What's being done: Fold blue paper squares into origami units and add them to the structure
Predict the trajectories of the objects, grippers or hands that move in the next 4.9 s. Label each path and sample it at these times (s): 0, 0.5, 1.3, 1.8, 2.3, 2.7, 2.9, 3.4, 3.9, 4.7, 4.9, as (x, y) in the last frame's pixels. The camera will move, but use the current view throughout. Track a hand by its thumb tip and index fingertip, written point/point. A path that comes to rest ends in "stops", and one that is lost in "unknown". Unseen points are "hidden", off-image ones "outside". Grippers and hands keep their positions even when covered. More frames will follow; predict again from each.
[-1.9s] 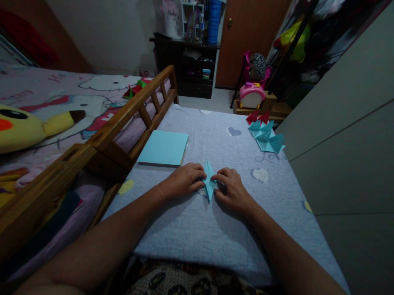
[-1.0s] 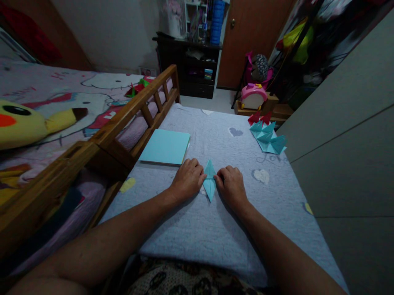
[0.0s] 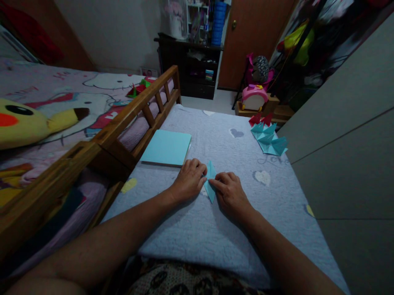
blue folded paper origami unit: (211, 181) (210, 181) (211, 178) (209, 182) (216, 170) (223, 176) (227, 177) (220, 179) (216, 176) stops
left hand: (204, 177)/(205, 176) (206, 178)/(206, 177) (208, 179)/(210, 161) (213, 179)/(207, 153) (210, 168)/(201, 158) (217, 177)/(207, 172) (217, 179)/(211, 170) (214, 179)/(221, 179) (209, 181)/(210, 182) (209, 176)/(210, 176) (211, 179)/(221, 175)
right hand: (217, 188)/(207, 184) (221, 188)/(210, 183) (216, 182)/(217, 178) (217, 184)/(217, 178) (218, 187)/(220, 177) (219, 184)/(221, 180) (224, 179)/(224, 180) (225, 182)/(221, 183) (222, 183)/(216, 182) (219, 175)/(221, 181) (220, 175)/(222, 181)

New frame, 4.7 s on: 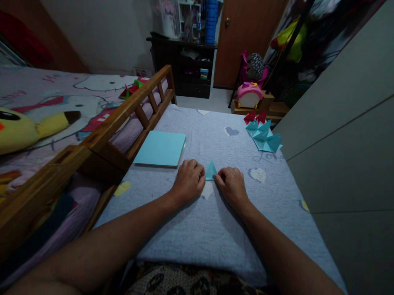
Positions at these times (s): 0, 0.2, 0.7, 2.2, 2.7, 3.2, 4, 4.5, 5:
blue folded paper origami unit: (211, 173) (212, 172) (212, 173) (211, 173) (212, 173) (212, 174) (212, 182) stops
left hand: (204, 176)/(205, 176) (206, 179)/(216, 174) (209, 182)/(213, 184) (203, 187)/(204, 187) (199, 188)/(203, 189) (203, 184)/(203, 182) (206, 177)/(207, 174) (205, 178)/(208, 177) (210, 175)/(212, 177)
right hand: (215, 175)/(217, 180) (216, 174)/(217, 180) (217, 175)/(218, 179) (213, 188)/(208, 183) (224, 187)/(215, 185) (227, 180)/(220, 178) (223, 183)/(216, 184) (218, 180)/(215, 180) (220, 176)/(218, 173)

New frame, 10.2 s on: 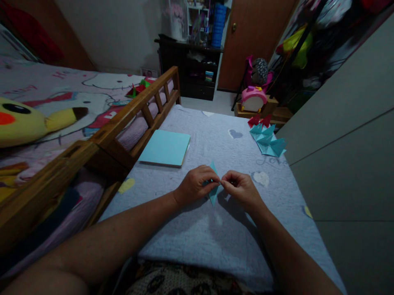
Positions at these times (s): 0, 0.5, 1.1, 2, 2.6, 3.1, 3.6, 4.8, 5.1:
left hand: (219, 183)/(219, 184) (220, 183)/(220, 185) (219, 184)/(219, 187) (218, 181)/(219, 184) (219, 183)/(218, 186) (218, 181)/(218, 186) (215, 182)/(216, 172) (216, 180)/(217, 181) (216, 173)/(216, 177)
right hand: (221, 183)/(224, 186) (223, 185)/(223, 187) (222, 181)/(223, 185) (224, 182)/(220, 185) (223, 183)/(223, 187) (219, 185)/(220, 183) (218, 181)/(216, 180) (229, 174)/(226, 167) (231, 173)/(227, 172)

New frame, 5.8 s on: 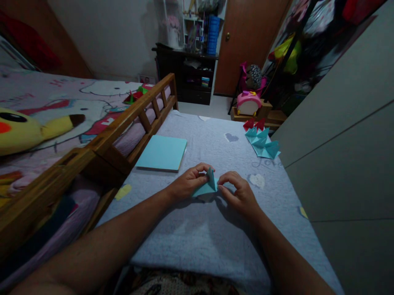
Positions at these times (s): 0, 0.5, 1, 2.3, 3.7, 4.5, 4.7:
blue folded paper origami unit: (209, 185) (214, 197) (213, 180) (215, 185) (262, 156) (260, 154) (259, 153)
left hand: (212, 178)/(212, 177) (212, 192)/(211, 157) (208, 178)/(203, 153) (212, 181)/(214, 173) (213, 194)/(214, 163) (211, 198)/(215, 169) (210, 198)/(215, 171)
right hand: (220, 187)/(220, 188) (213, 192)/(210, 187) (223, 183)/(220, 182) (217, 183)/(217, 188) (266, 157)/(260, 159) (262, 155)/(259, 157) (263, 154)/(260, 155)

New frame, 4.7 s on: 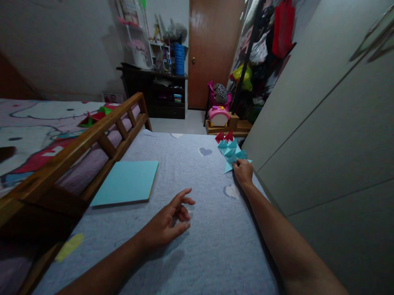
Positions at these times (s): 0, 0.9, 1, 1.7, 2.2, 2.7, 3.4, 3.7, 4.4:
left hand: (187, 224)/(190, 192) (187, 226)/(191, 194) (187, 226)/(191, 194) (186, 229)/(193, 197) (185, 231)/(194, 199) (187, 228)/(196, 207) (187, 230)/(195, 215) stops
right hand: (235, 163)/(233, 165) (241, 162)/(238, 165) (240, 160)/(237, 162) (228, 159)/(226, 156) (229, 157)/(227, 155) (225, 172)/(222, 171) (228, 168)/(225, 167) (245, 162)/(248, 162) (246, 161)/(244, 161)

